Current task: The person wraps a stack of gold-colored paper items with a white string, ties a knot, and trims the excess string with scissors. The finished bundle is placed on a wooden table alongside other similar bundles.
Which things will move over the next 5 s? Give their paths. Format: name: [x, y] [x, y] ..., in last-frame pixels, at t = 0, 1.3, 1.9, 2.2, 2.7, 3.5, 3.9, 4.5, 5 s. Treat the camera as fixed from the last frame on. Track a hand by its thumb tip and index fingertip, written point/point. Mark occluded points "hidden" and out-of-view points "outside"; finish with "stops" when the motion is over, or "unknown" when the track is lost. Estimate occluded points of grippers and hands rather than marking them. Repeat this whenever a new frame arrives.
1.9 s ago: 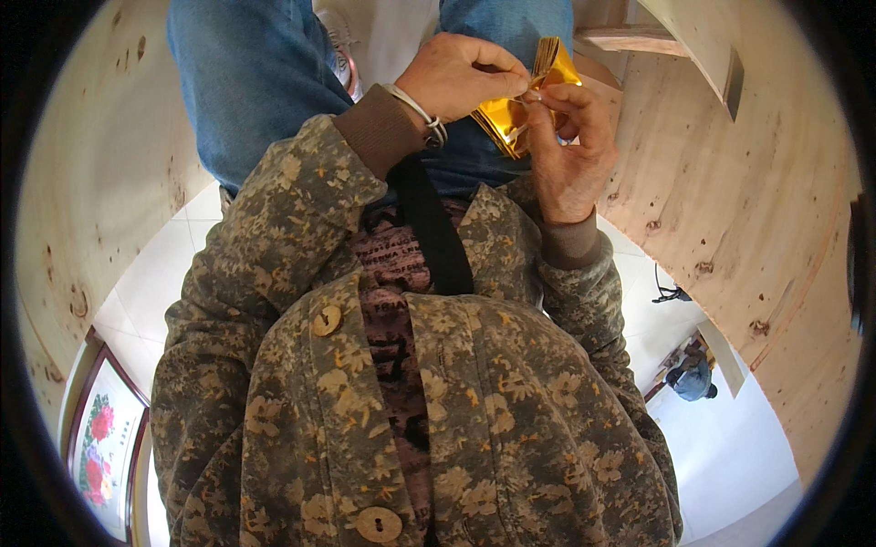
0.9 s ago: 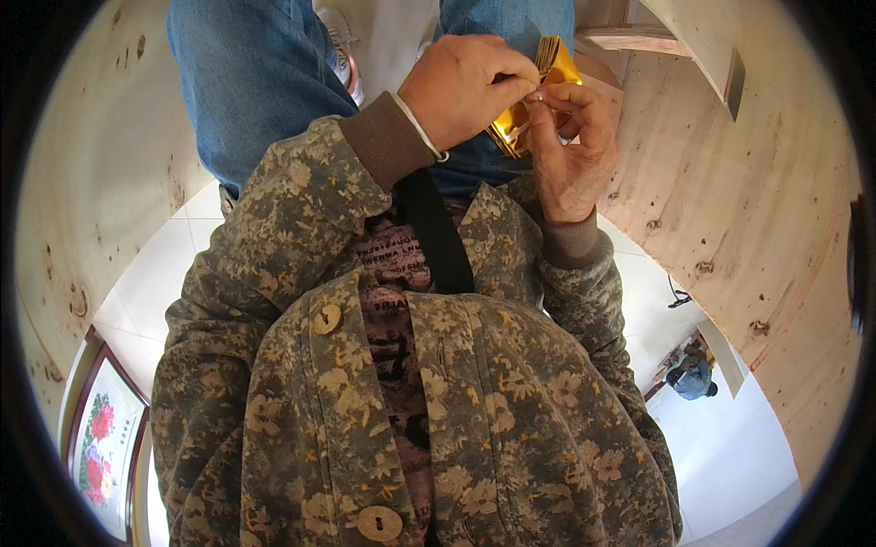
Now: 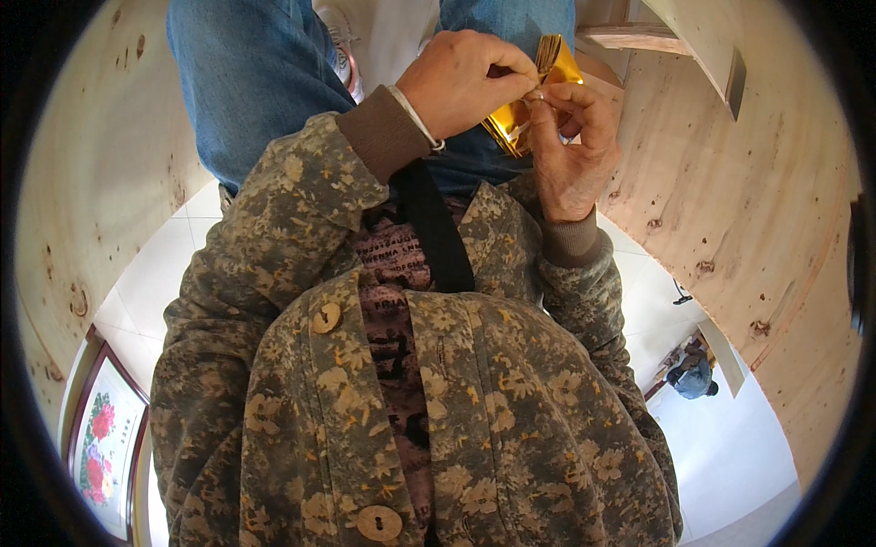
stack of folded gold paper: [531, 98] [526, 98] [527, 96] [528, 97] [526, 98] [528, 99] [529, 98] [624, 36] hidden
white plastic string: [537, 94] [531, 89] [533, 92] [529, 90] [526, 89] [534, 91] [538, 104] [614, 63] [760, 38]
left hand: [524, 83]/[522, 76] [530, 90]/[517, 85] [528, 90]/[516, 87] [523, 90]/[516, 85] [511, 61]/[508, 57] [476, 24]/[466, 37] [523, 121]/[505, 105] [560, 55]/outside unknown
right hand: [530, 100]/[553, 88] [533, 97]/[548, 89] [527, 101]/[541, 94] [527, 99]/[538, 90] [529, 106]/[538, 99] [541, 115]/[550, 110] [572, 115]/[575, 107] [773, 103]/outside unknown

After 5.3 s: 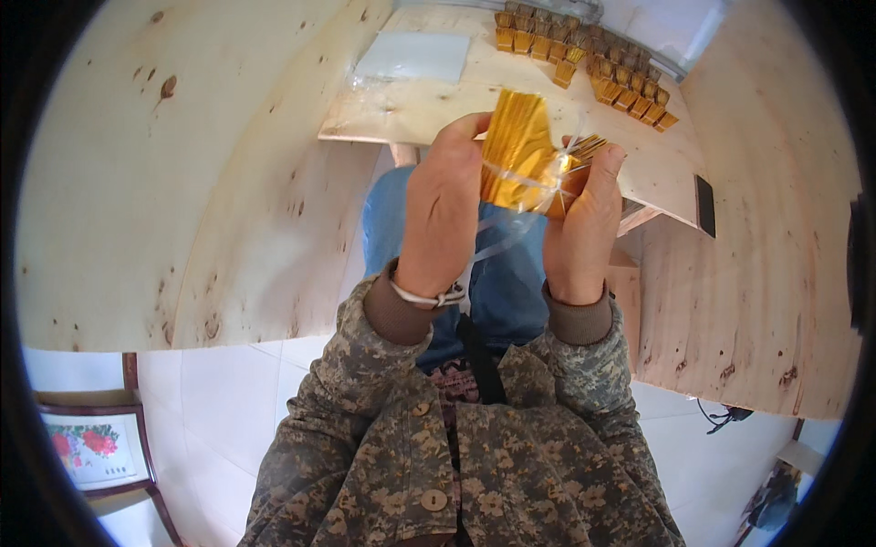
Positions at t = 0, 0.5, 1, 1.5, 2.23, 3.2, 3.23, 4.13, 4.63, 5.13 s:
stack of folded gold paper: [534, 161] [519, 163] [474, 155] [542, 148] [563, 151] [564, 155] [568, 156] [607, 289] [571, 295] [608, 235]
white plastic string: [545, 183] [519, 174] [479, 157] [540, 152] [557, 158] [537, 173] [539, 174] [589, 254] [560, 274] [557, 204]
left hand: [496, 154]/[488, 120] [538, 252]/[506, 153] [457, 195]/[472, 142] [447, 164]/[468, 141] [489, 229]/[485, 214] [448, 143]/[464, 145] [447, 142]/[466, 145] [503, 191]/[517, 196] [507, 161]/[527, 171] [483, 168]/[504, 177]
right hand: [619, 150]/[567, 135] [568, 155]/[502, 144] [531, 186]/[489, 163] [561, 185]/[560, 156] [565, 186]/[575, 158] [592, 191]/[560, 153] [594, 192]/[557, 152] [639, 248]/[630, 237] [615, 273]/[597, 270] [618, 209]/[611, 193]

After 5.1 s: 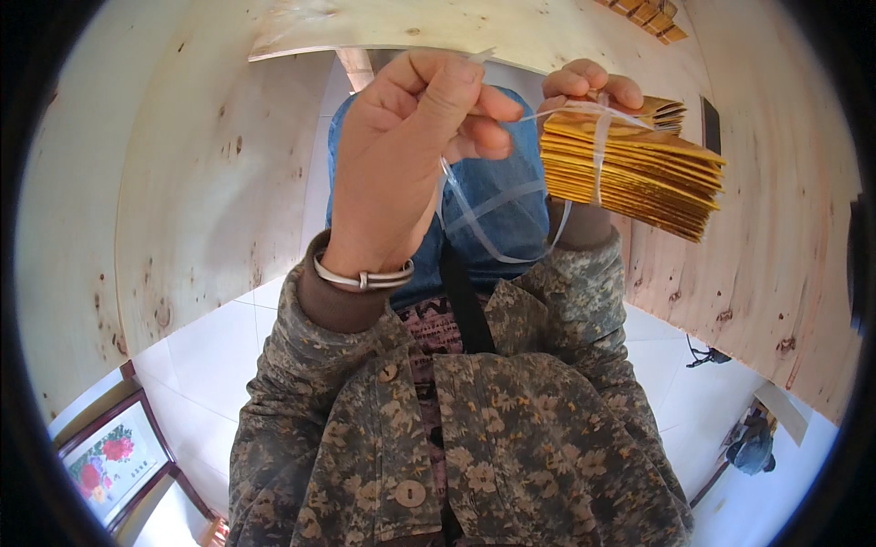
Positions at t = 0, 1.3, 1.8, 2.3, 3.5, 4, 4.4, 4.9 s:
stack of folded gold paper: [630, 164] [577, 205] [571, 213] [551, 202] [501, 93] [502, 91] [504, 85] [497, 91]
white plastic string: [564, 116] [560, 194] [556, 204] [538, 199] [495, 102] [493, 103] [487, 103] [474, 102]
left hand: [448, 61]/[482, 73] [500, 197]/[520, 183] [494, 192]/[493, 185] [482, 177]/[469, 179] [439, 156]/[419, 133] [470, 171]/[420, 121] [423, 142]/[441, 156] [386, 129]/[398, 140]
right hand: [645, 131]/[638, 108] [604, 190]/[591, 158] [590, 184]/[573, 158] [584, 204]/[530, 126] [530, 90]/[522, 72] [535, 95]/[529, 71] [539, 98]/[532, 66] [537, 101]/[529, 73]

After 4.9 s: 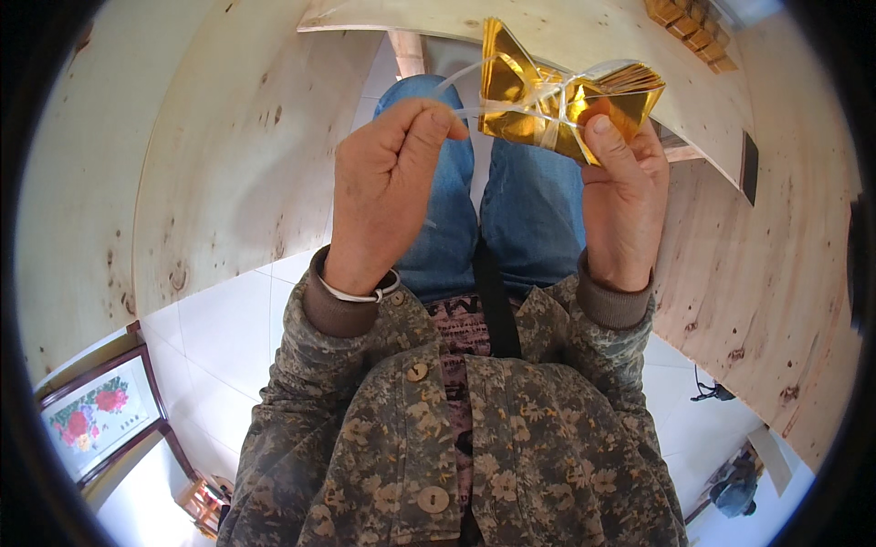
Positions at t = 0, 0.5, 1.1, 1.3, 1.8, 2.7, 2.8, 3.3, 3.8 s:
stack of folded gold paper: [564, 98] [571, 99] [572, 97] [564, 93] [566, 98] [584, 113] [581, 112] [577, 109] [589, 108]
white plastic string: [541, 105] [550, 100] [553, 95] [551, 96] [562, 105] [560, 111] [557, 113] [556, 116] [568, 118]
left hand: [448, 119]/[455, 132] [465, 77]/[451, 56] [517, 115]/[513, 106] [542, 133]/[541, 124] [538, 161]/[560, 135] [519, 121]/[519, 115] [515, 124]/[515, 118] [525, 126]/[518, 126] [538, 134]/[545, 116]
right hand: [604, 115]/[596, 85] [604, 118]/[604, 86] [588, 119]/[599, 89] [581, 122]/[587, 87] [593, 119]/[588, 94] [571, 123]/[608, 101] [567, 122]/[608, 108] [559, 126]/[615, 115] [571, 124]/[625, 119]

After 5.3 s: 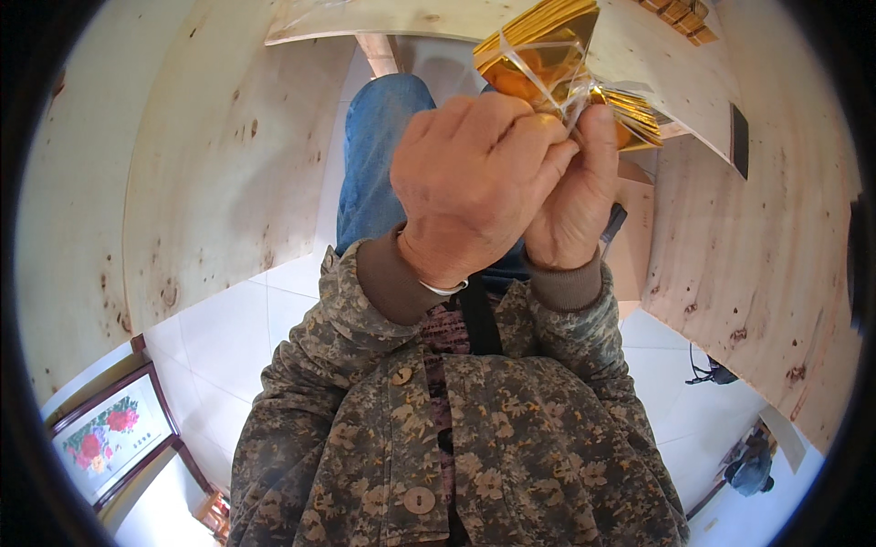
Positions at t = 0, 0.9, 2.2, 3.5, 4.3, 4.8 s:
stack of folded gold paper: [565, 75] [569, 87] [565, 96] [566, 97] [553, 96] [561, 114]
white plastic string: [571, 98] [562, 96] [546, 102] [556, 100] [536, 104] [556, 111]
left hand: [549, 144]/[547, 128] [521, 99]/[483, 73] [491, 117]/[473, 108] [484, 91]/[483, 39] [437, 74]/[431, 60] [492, 113]/[506, 100]
right hand: [606, 113]/[585, 82] [581, 110]/[578, 80] [575, 109]/[584, 87] [562, 113]/[586, 92] [559, 116]/[578, 97] [527, 129]/[605, 128]

